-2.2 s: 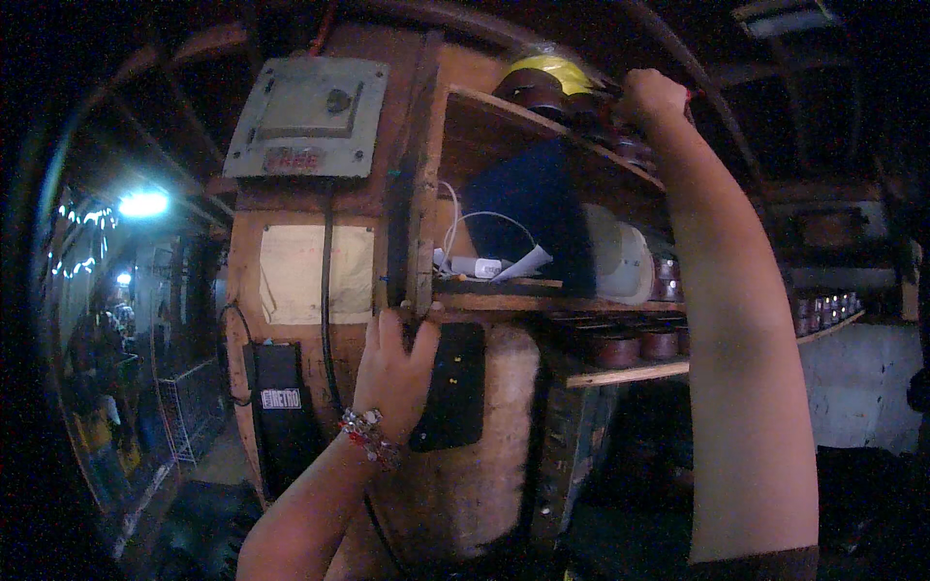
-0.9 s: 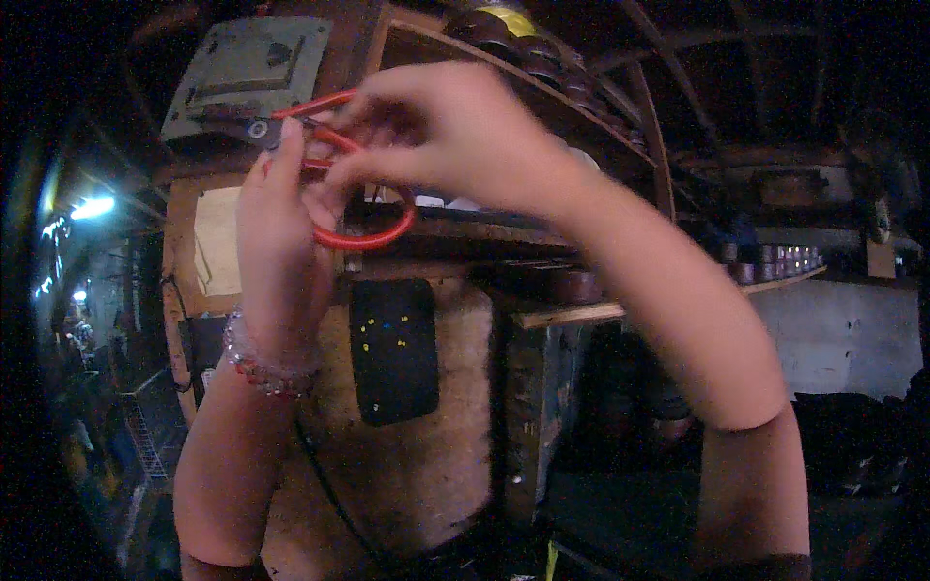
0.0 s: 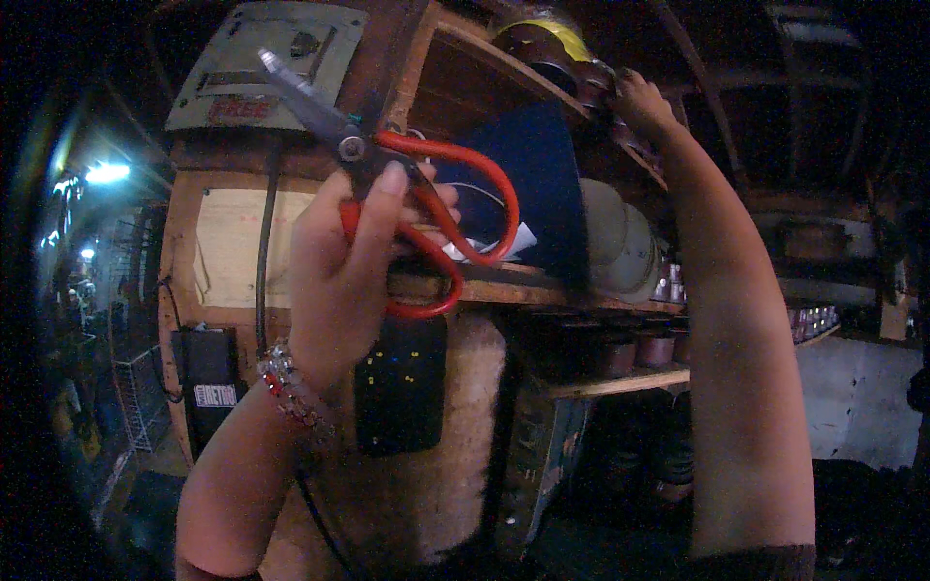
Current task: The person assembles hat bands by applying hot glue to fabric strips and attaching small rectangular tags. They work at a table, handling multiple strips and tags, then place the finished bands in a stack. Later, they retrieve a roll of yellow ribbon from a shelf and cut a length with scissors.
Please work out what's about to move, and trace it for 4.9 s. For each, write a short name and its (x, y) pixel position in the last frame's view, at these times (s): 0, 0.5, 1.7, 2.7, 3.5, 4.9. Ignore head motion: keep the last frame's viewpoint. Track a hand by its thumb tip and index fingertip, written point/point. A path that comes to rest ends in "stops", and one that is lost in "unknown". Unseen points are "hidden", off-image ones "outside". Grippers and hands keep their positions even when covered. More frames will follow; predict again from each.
red-handled scissors: (395, 189) (424, 212) (442, 205) (454, 215) (524, 578) outside
plastic-wrapped yellow ribbon roll: (543, 35) (543, 35) (563, 38) (638, 81) (789, 445) (763, 488)
left hand: (392, 168)/(419, 176) (428, 202)/(442, 218) (446, 210)/(438, 232) (449, 217)/(448, 224) (520, 570)/(526, 558) (749, 430)/(745, 425)
right hand: (607, 96)/(612, 74) (621, 98)/(633, 77) (623, 56)/(671, 58) (632, 107)/(684, 105) (811, 472)/(821, 420) outside/(814, 575)

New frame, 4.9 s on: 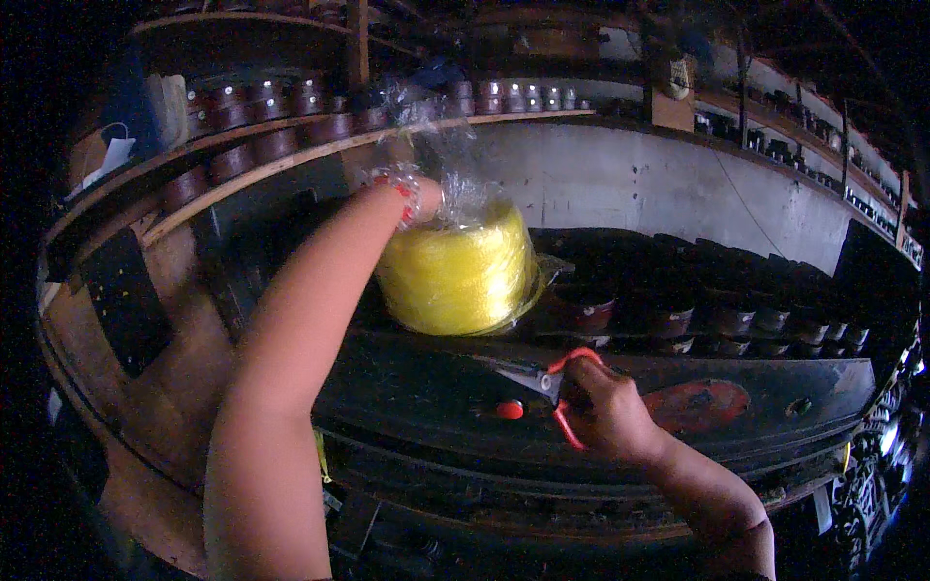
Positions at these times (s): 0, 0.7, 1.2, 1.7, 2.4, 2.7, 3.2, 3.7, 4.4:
red-handled scissors: (559, 388) (606, 376) (704, 386) (501, 353) (454, 241) (465, 242) (470, 243) (509, 265) (394, 274)
length of yellow ribbon: hidden hidden (438, 171) (253, 152) (245, 369) (326, 458) (353, 406) (234, 438) (222, 460)
left hand: (437, 211)/(435, 207) (453, 230)/(447, 225) (416, 159)/(419, 165) (100, 108)/(131, 70) unknown
right hand: (556, 406)/(564, 373) (569, 387)/(567, 364) (663, 385)/(664, 360) (524, 361)/(513, 320) (466, 261)/(466, 229) (464, 263)/(467, 237) (472, 261)/(475, 234) (468, 267)/(478, 229) (382, 242)/(385, 287)

